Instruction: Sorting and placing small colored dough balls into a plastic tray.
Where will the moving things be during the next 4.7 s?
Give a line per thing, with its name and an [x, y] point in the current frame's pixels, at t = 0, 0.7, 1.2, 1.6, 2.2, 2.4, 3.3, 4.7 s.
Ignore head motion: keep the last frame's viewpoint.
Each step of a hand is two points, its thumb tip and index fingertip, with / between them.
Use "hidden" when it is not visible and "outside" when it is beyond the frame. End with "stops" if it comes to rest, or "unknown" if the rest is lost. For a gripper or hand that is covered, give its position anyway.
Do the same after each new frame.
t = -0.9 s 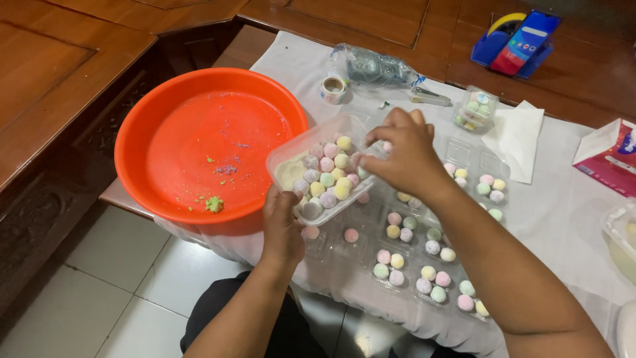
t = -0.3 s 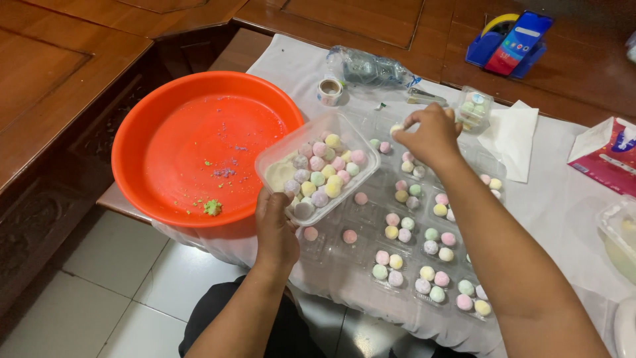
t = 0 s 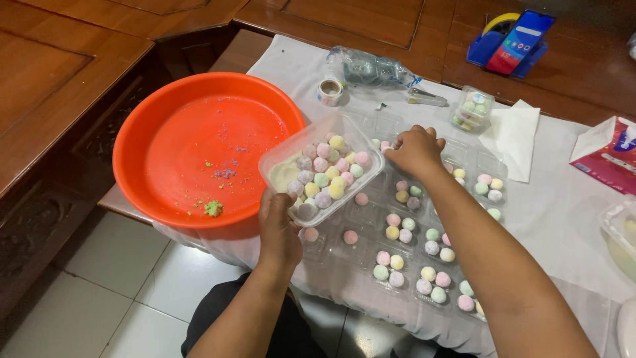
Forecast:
clear plastic tub of dough balls: [321, 168] [324, 169] [333, 179] [343, 184] [359, 192] [358, 191] [360, 194] [364, 197]
pale yellow dough ball: [394, 137] [387, 154] hidden hidden hidden hidden hidden hidden
left hand: [293, 193]/[291, 176] [295, 195]/[295, 177] [312, 199]/[307, 182] [318, 203]/[316, 185] [330, 209]/[327, 191] [328, 209]/[326, 192] [334, 213]/[332, 193] [336, 215]/[333, 191]
right hand: [386, 153]/[396, 151] [395, 133]/[393, 125] [342, 216]/[344, 201] [336, 181]/[342, 163] [325, 193]/[329, 176] [326, 192]/[330, 173] [340, 195]/[345, 182] [343, 199]/[341, 181]

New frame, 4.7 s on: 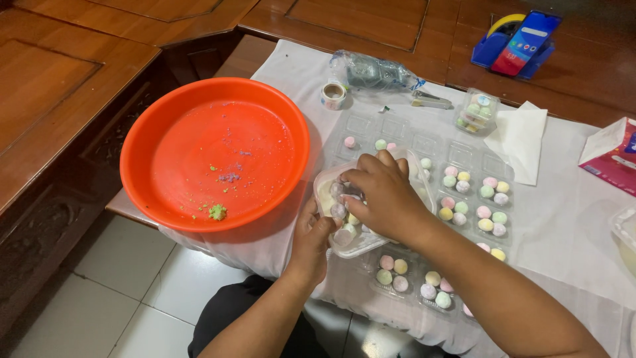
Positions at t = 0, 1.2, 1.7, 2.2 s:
clear plastic tub of dough balls: [368, 201] [346, 193] [308, 168] [343, 181]
pale purple dough ball: [337, 189] [349, 166] [384, 152] hidden
left hand: [340, 218]/[337, 195] [323, 208]/[324, 187] [280, 193]/[278, 177] [312, 204]/[311, 183]
right hand: [347, 202]/[345, 184] [350, 177]/[354, 162] [385, 157]/[390, 152] [377, 180]/[375, 165]

